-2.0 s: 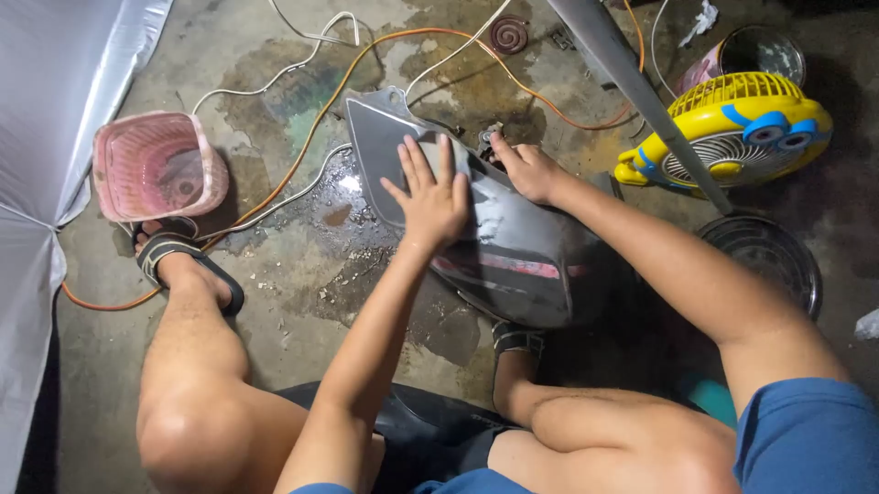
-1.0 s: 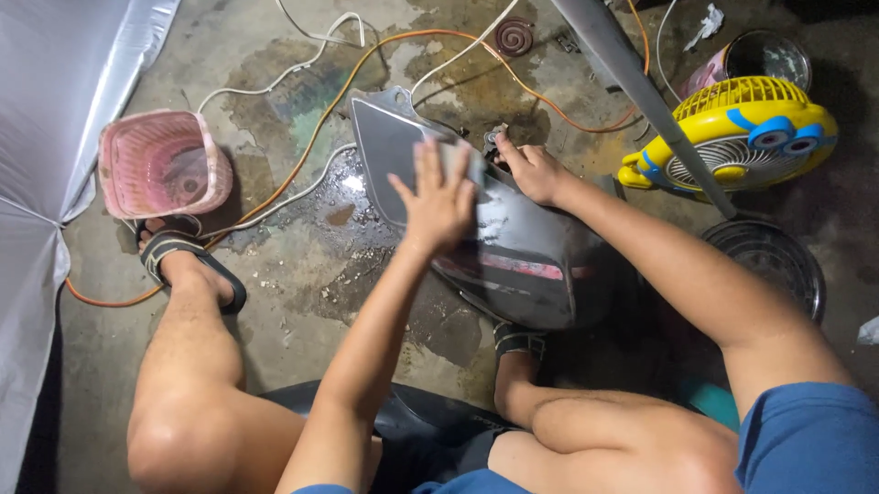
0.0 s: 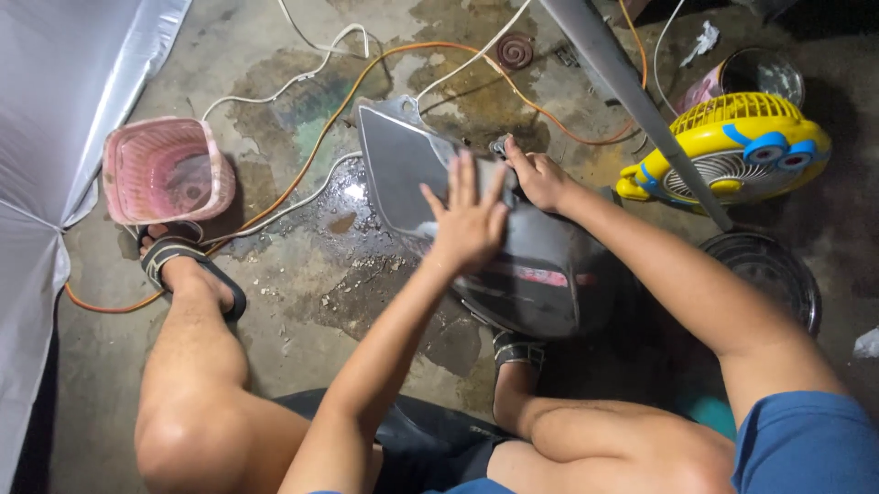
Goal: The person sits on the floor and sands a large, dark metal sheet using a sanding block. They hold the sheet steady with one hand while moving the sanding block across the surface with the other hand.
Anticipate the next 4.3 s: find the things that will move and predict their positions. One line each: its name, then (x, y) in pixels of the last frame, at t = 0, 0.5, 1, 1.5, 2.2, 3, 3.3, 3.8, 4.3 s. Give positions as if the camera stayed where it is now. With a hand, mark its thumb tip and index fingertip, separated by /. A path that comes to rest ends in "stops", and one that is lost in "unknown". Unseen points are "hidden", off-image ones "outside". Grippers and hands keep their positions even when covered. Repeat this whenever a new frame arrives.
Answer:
sandpaper sanding block: (481, 184) (489, 189) (462, 184) (429, 171) (457, 184) (447, 178) (483, 214) (443, 173) (434, 169)
left hand: (502, 205)/(504, 169) (510, 213)/(514, 175) (484, 205)/(484, 168) (472, 199)/(469, 161) (476, 204)/(476, 169) (471, 201)/(465, 164) (537, 246)/(500, 191) (506, 201)/(451, 149) (510, 192)/(440, 149)

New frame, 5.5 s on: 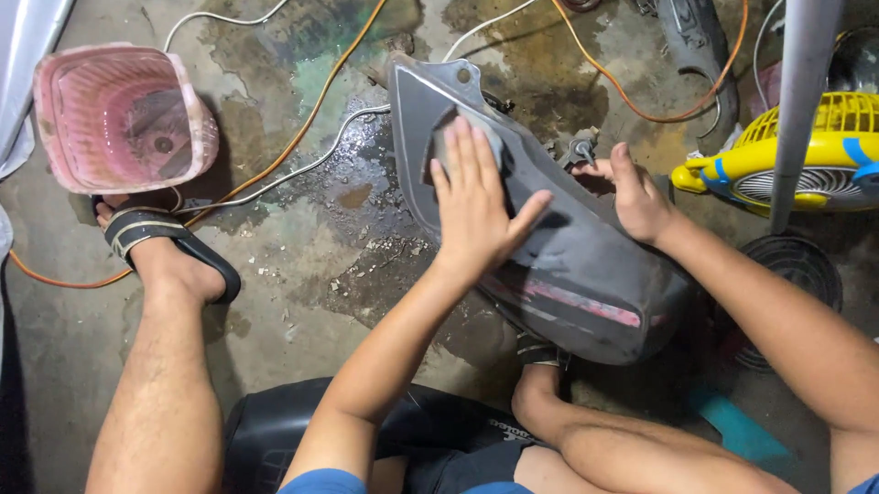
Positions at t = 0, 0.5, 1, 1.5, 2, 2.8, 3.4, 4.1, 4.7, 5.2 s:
dark grey metal fuel tank: (543, 233) (543, 238) (548, 203) (576, 205) (604, 268) (604, 268) (580, 268) (575, 281) (587, 279) (568, 266)
sandpaper sanding block: (464, 151) (401, 245) (377, 236) (374, 203) (486, 191) (522, 230) (536, 214) (547, 233) (552, 224) (494, 196)
left hand: (554, 200)/(478, 132) (500, 229)/(507, 210) (392, 250)/(365, 227) (370, 216)/(362, 202) (475, 187)/(466, 157) (498, 233)/(512, 180) (427, 256)/(427, 212) (418, 221)/(436, 172) (403, 185)/(419, 152) (411, 179)/(421, 141)
right hand: (624, 144)/(573, 166) (610, 140)/(562, 168) (614, 91)/(575, 125) (607, 104)/(636, 133) (469, 182)/(466, 137) (551, 220)/(551, 237) (511, 286)/(513, 217) (534, 323)/(530, 244) (533, 311)/(535, 233) (486, 279)/(483, 207)

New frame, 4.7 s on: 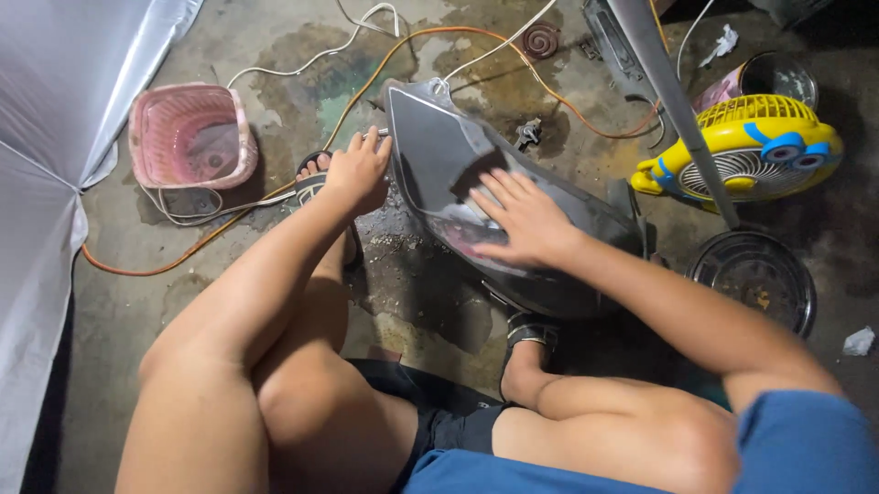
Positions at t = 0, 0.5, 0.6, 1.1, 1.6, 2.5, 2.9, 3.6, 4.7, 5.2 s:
sandpaper sanding block: (485, 181) (442, 164) (468, 171) (447, 164) (507, 199) (499, 195) (450, 153) (451, 161) (473, 176) (494, 192)
left hand: (375, 163)/(389, 140) (386, 164)/(393, 134) (379, 163)/(389, 135) (386, 164)/(399, 145) (380, 168)/(386, 150) (382, 158)/(392, 147) (387, 155)/(403, 135) (434, 163)/(431, 136) (385, 160)/(382, 142) (399, 165)/(394, 152)
right hand: (474, 255)/(475, 192) (437, 233)/(436, 176) (462, 242)/(461, 186) (446, 233)/(443, 177) (496, 269)/(502, 215) (489, 264)/(493, 212) (447, 224)/(451, 175) (439, 211)/(465, 184) (473, 229)/(465, 188) (475, 212)/(479, 212)

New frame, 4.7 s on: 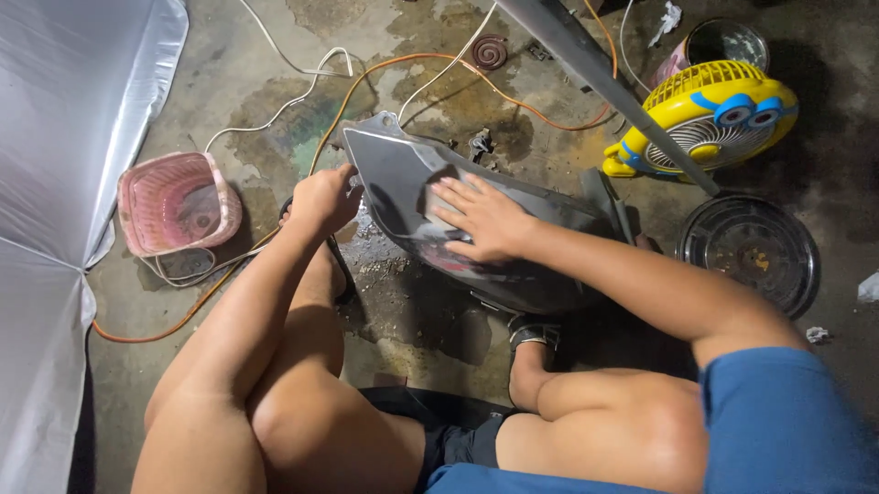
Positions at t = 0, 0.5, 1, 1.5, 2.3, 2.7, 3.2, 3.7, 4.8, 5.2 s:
sandpaper sanding block: (442, 196) (469, 207) (472, 212) (415, 182) (461, 212) (417, 187) (471, 216) (410, 173) (465, 201) (435, 185)
left hand: (357, 194)/(352, 177) (371, 197)/(365, 184) (374, 209)/(368, 195) (364, 194)/(353, 187) (370, 203)/(362, 195) (368, 204)/(363, 196) (351, 188)/(358, 184) (353, 191)/(359, 190) (371, 208)/(372, 176) (370, 203)/(370, 178)
right hand: (450, 247)/(437, 209) (454, 229)/(458, 229) (459, 254)/(440, 217) (419, 224)/(394, 199) (456, 250)/(462, 221) (413, 213)/(414, 184) (458, 238)/(482, 213) (405, 197)/(416, 176) (455, 227)/(479, 208) (428, 207)/(446, 189)

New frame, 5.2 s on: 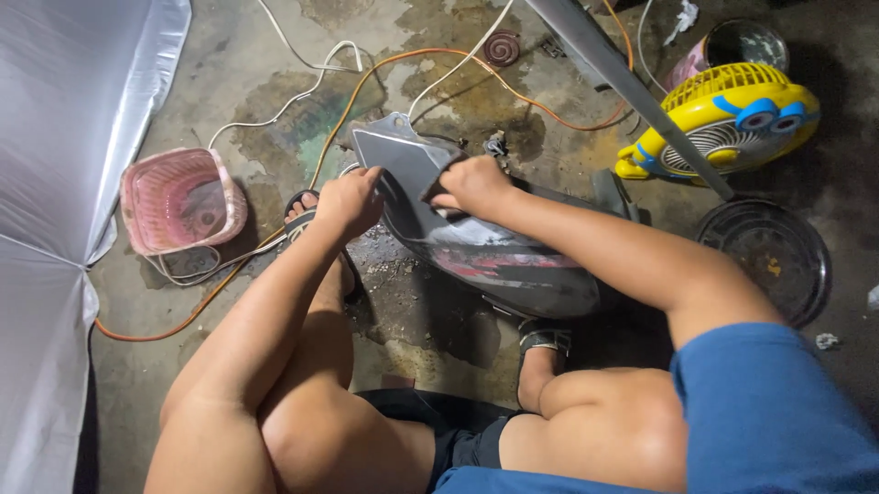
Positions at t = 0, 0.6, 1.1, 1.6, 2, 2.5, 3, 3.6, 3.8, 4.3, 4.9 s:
sandpaper sanding block: (444, 182) (470, 202) (410, 173) (469, 212) (431, 192) (450, 203) (427, 184) (485, 211) (467, 204) (420, 183) (457, 194)
right hand: (436, 205)/(455, 187) (463, 227)/(483, 213) (410, 194)/(423, 179) (468, 235)/(485, 220) (433, 212)/(447, 199) (454, 227)/(467, 216) (431, 204)/(445, 196) (489, 232)/(507, 224) (469, 223)/(486, 215) (428, 198)/(438, 193) (461, 212)/(477, 205)

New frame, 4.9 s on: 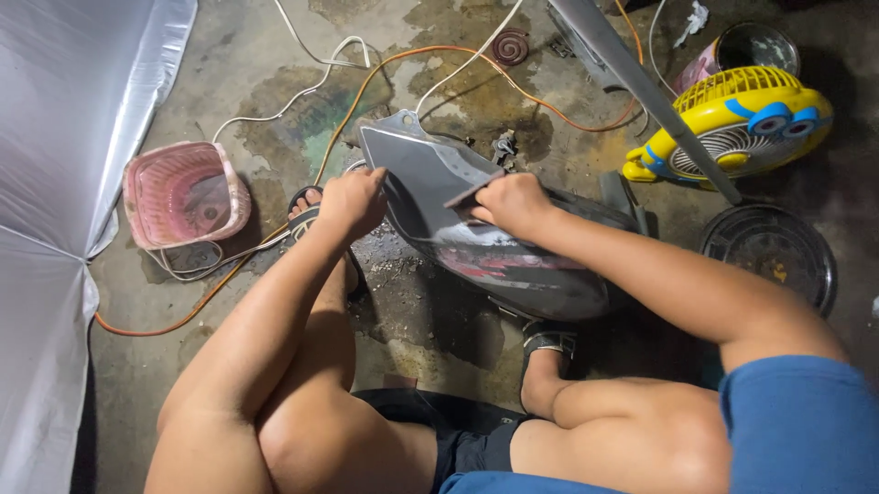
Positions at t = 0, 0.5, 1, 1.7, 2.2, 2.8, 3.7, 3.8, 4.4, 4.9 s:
sandpaper sanding block: (472, 193) (442, 181) (502, 206) (467, 203) (430, 178) (501, 203) (474, 195) (497, 200) (433, 174) (480, 191)
left hand: (383, 199)/(382, 176) (378, 197)/(378, 170) (383, 195)/(380, 172) (378, 198)/(377, 175) (384, 203)/(383, 180) (383, 197)/(381, 176) (385, 196)/(384, 175) (385, 198)/(385, 179) (384, 195)/(386, 171) (404, 203)/(408, 182)
right hand: (476, 212)/(492, 206) (454, 198)/(466, 192) (503, 227)/(527, 221) (476, 224)/(489, 216) (443, 192)/(457, 186) (507, 224)/(526, 221) (482, 214)/(496, 207) (502, 221)/(521, 217) (444, 192)/(457, 188) (485, 212)/(502, 208)

